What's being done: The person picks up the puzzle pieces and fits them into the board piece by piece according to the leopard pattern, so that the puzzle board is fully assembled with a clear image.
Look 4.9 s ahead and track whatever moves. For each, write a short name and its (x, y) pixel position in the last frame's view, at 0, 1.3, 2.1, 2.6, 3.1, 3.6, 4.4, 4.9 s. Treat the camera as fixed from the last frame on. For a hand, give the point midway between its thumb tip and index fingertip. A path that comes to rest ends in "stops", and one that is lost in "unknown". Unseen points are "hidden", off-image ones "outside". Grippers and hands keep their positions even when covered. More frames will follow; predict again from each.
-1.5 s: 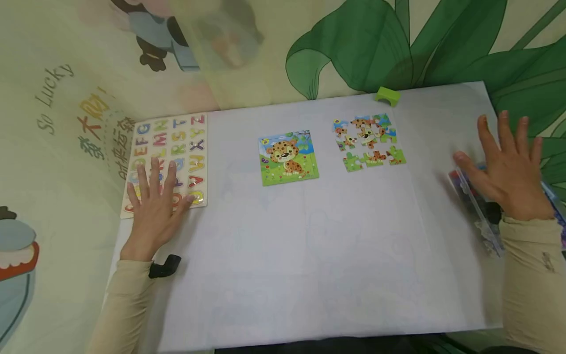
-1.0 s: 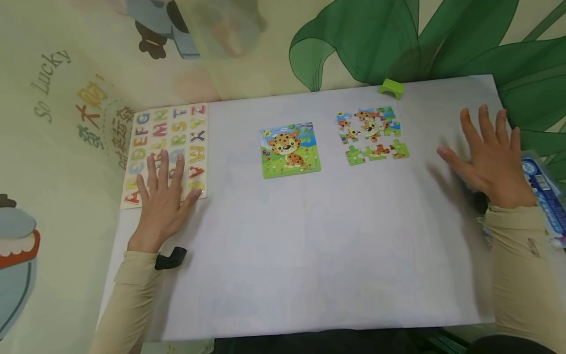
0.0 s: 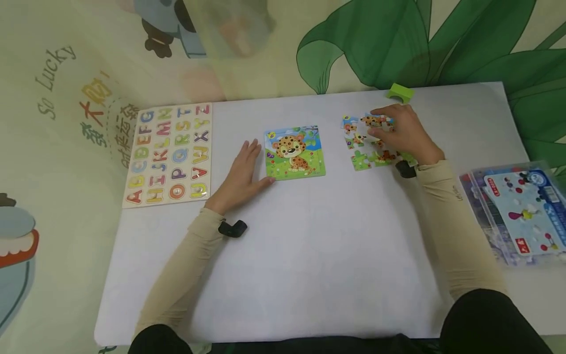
sky corner puzzle piece with yellow logo: (351, 125) (348, 121) (340, 122) (308, 131) (277, 139) (274, 138) (279, 135) (279, 135)
left hand: (264, 162) (274, 159) stops
right hand: (371, 122) (346, 120) (341, 121) (310, 131) (284, 138) (281, 140) (302, 129) (359, 115)

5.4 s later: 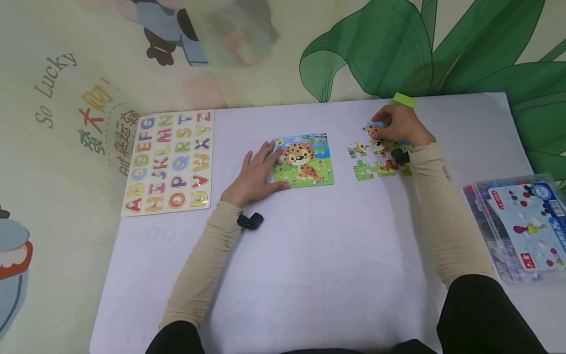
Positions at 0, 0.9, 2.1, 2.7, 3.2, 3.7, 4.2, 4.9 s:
leopard forehead puzzle piece: (374, 130) (373, 130) (315, 139) (298, 144) stops
right hand: (373, 127) (371, 128) (316, 136) (299, 143) stops

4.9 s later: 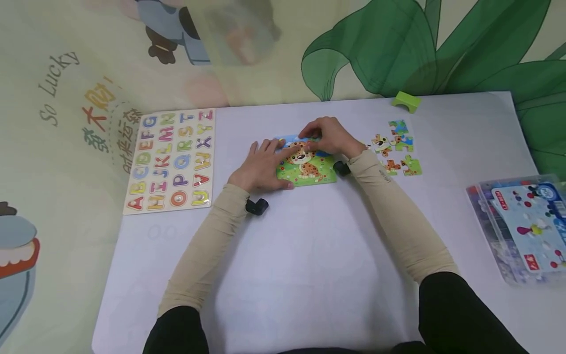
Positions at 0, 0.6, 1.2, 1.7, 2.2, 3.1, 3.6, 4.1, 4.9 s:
blue and green corner puzzle piece: (398, 127) (399, 126) (399, 125) (400, 124) (400, 125) (396, 127) (392, 129) (380, 124) (321, 140)
left hand: (296, 167) (298, 166) (306, 161) (308, 160) stops
right hand: (302, 142) (362, 124) (394, 124) (395, 125) (398, 124) (396, 124) (394, 126) (382, 122) (322, 138)

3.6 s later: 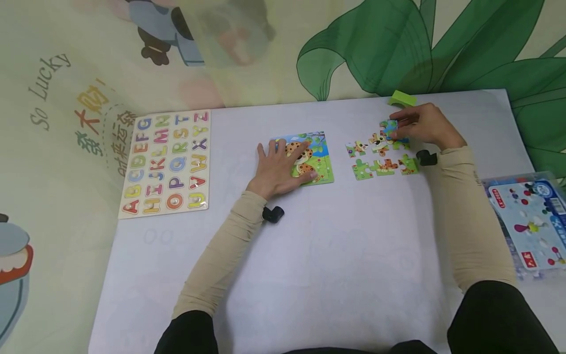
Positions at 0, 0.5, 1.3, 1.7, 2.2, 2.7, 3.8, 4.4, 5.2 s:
blue and green corner puzzle piece: (388, 128) (376, 123) (317, 140) stops
right hand: (390, 125) (379, 121) (319, 138) (316, 140) (315, 139) (314, 138) (316, 133) (317, 133) (371, 128)

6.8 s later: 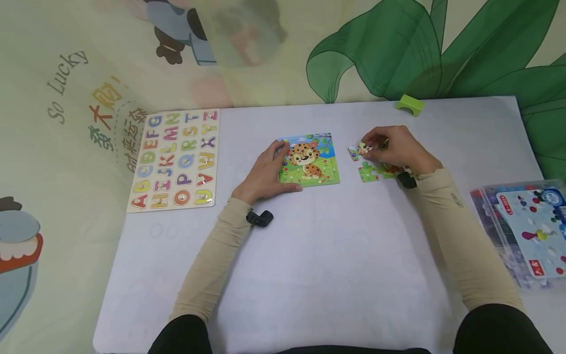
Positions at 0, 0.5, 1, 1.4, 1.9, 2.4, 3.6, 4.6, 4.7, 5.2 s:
leopard cheek and grass puzzle piece: (359, 150) (360, 150) (354, 146) (334, 150) (300, 158) (292, 159) (289, 158) (290, 159) (290, 159) hidden
right hand: (364, 150) (364, 149) (358, 146) (340, 150) (308, 159) (296, 163) (297, 160) (379, 135) (382, 139) (382, 143)

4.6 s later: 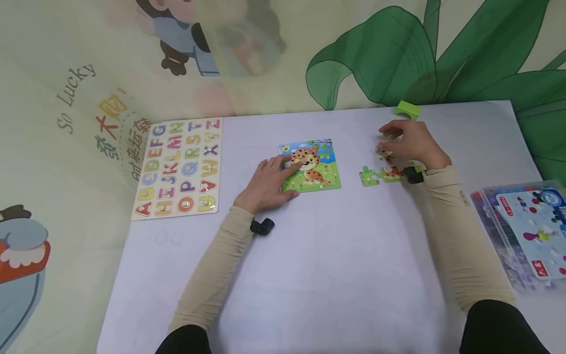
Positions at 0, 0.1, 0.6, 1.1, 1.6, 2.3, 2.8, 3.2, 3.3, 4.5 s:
leopard face puzzle piece: (386, 152) (385, 151) (384, 150) (381, 146) (375, 143) (315, 159) (309, 164) stops
right hand: (377, 140) (381, 143) (381, 147) (378, 144) (374, 142) (323, 157) (311, 162) stops

